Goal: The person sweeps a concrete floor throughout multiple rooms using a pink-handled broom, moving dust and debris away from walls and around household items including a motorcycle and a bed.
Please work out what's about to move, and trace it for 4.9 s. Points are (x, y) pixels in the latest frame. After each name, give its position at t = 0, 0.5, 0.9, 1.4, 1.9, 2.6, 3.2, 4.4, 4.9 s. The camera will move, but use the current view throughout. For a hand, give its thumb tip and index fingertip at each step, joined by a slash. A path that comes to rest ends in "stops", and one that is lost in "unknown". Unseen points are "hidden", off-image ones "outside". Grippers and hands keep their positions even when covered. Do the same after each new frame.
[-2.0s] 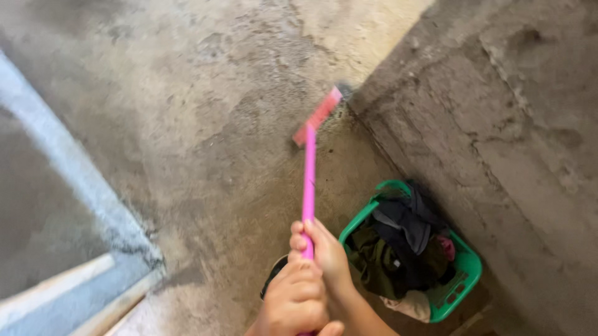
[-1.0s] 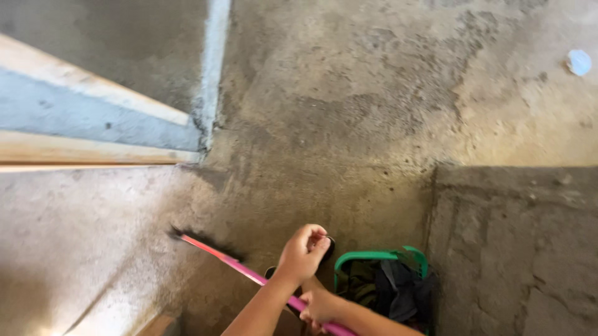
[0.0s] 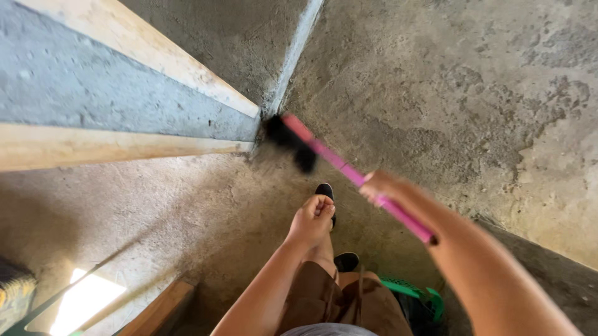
pink-handled broom with black bristles: (341, 166) (306, 200) (401, 63) (460, 229) (500, 114) outside outside outside outside
left hand: (331, 208)/(330, 207) (353, 174)/(352, 174) (366, 167)/(363, 168) (426, 179)/(421, 181) (425, 183)/(422, 184) (596, 161)/(589, 165) outside outside outside
right hand: (363, 197)/(362, 193) (364, 230)/(358, 222) (407, 108)/(405, 112) (434, 245)/(435, 251) (487, 152)/(487, 159) outside outside outside outside

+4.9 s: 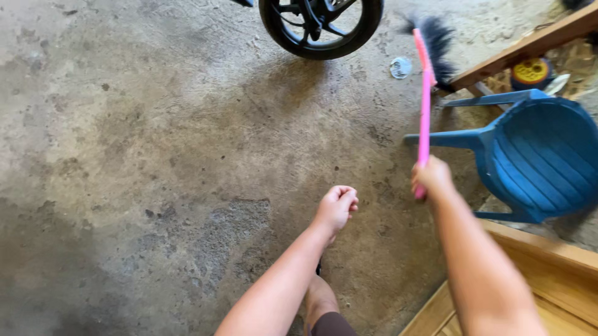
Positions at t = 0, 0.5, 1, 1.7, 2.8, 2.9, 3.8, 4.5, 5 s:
pink-handled broom with black bristles: (426, 112) (276, 162) (273, 160) (67, 33) outside outside (22, 126) (44, 274) outside
small round white lid: (401, 67) (401, 67) (401, 67) (401, 67) outside outside outside stops
left hand: (351, 191)/(353, 194) (291, 212)/(295, 214) (210, 217)/(216, 218) (73, 187)/(81, 184) outside outside (59, 126)/(70, 126) (43, 219)/(39, 210) outside
right hand: (415, 171)/(413, 172) (314, 218)/(312, 210) (289, 204)/(290, 204) (128, 88)/(126, 88) (0, 19)/outside (7, 50)/(6, 50) outside/(3, 62) outside outside

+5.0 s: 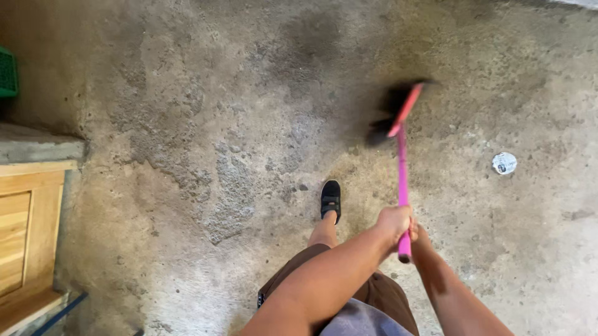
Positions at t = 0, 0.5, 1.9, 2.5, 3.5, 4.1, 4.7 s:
pink-handled broom with black bristles: (403, 163) (220, 92) outside (470, 207) (282, 51) outside outside
small round white lid: (505, 163) (505, 163) outside outside stops
left hand: (403, 211)/(404, 216) (259, 155)/(262, 155) (574, 249)/(572, 254) (489, 261)/(492, 268) (330, 80)/(334, 81) (313, 30)/(314, 36) (460, 59)/(455, 66)
right hand: (398, 219)/(392, 215) (354, 180)/(351, 181) (507, 259)/(513, 251) (493, 244)/(486, 241) (397, 87)/(392, 92) (389, 64)/(384, 71) (444, 53)/(434, 62)

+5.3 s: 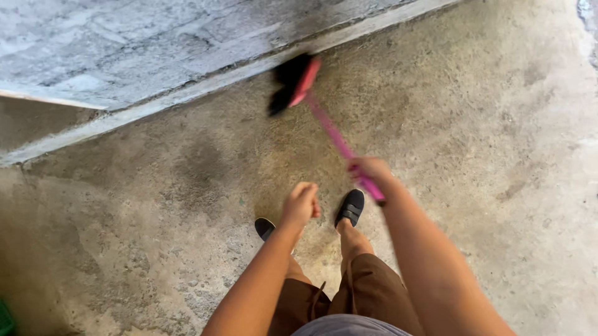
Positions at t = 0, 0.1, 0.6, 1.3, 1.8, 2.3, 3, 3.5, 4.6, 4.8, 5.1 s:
pink-handled broom with black bristles: (327, 126) (383, 113) (333, 185) (409, 146) outside (500, 86) (579, 85) (527, 199) outside outside outside
left hand: (313, 187)/(317, 192) (341, 183)/(344, 188) (366, 170)/(366, 174) (436, 109)/(434, 114) (505, 84)/(502, 88) (597, 47)/(590, 53) (577, 93)/(572, 97) (550, 182)/(546, 184) outside outside outside
right hand: (349, 165)/(349, 170) (391, 158)/(391, 161) (376, 232)/(371, 219) (433, 198)/(428, 187) (586, 127)/(578, 129) (544, 140)/(528, 137) (576, 161)/(574, 144) (558, 248)/(545, 247) outside outside outside

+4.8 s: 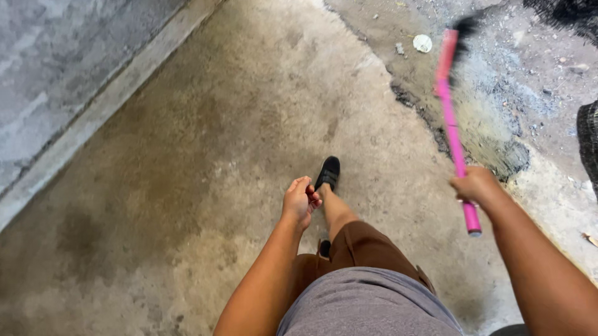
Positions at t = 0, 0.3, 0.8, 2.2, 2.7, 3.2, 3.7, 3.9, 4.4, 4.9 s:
pink-handled broom with black bristles: (451, 126) (265, 228) (390, 239) outside outside outside outside outside outside outside
left hand: (306, 178)/(309, 179) (285, 252)/(290, 254) (329, 292)/(330, 294) outside outside outside outside outside outside outside
right hand: (448, 185)/(452, 189) (312, 261)/(306, 255) (431, 277)/(433, 281) outside outside outside outside outside outside outside

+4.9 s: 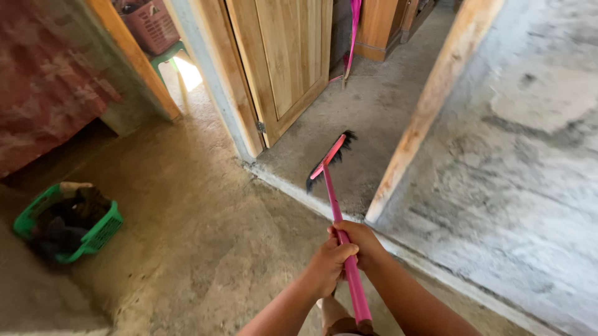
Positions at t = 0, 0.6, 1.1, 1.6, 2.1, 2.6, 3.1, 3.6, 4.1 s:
pink-handled broom with black bristles: (337, 215) (339, 78) (373, 35) (394, 10) (394, 2) (387, 2) (395, 16) (381, 16) (384, 30)
bright pink palm frond: (355, 23) (355, 23) (355, 23) (355, 23) (355, 23) (354, 24) (361, 4) outside (356, 4)
left hand: (352, 247)/(353, 248) (333, 81)/(336, 90) (352, 20)/(352, 25) (379, 3)/(379, 8) (372, 19)/(370, 24) (364, 21)/(351, 26) outside/(366, 2) outside outside/(365, 3)
right hand: (337, 224)/(332, 233) (340, 76)/(336, 81) (374, 30)/(372, 31) (396, 6)/(395, 7) outside/(394, 0) (387, 1)/(384, 5) (394, 18)/(394, 18) (383, 19)/(380, 18) (385, 34)/(386, 36)

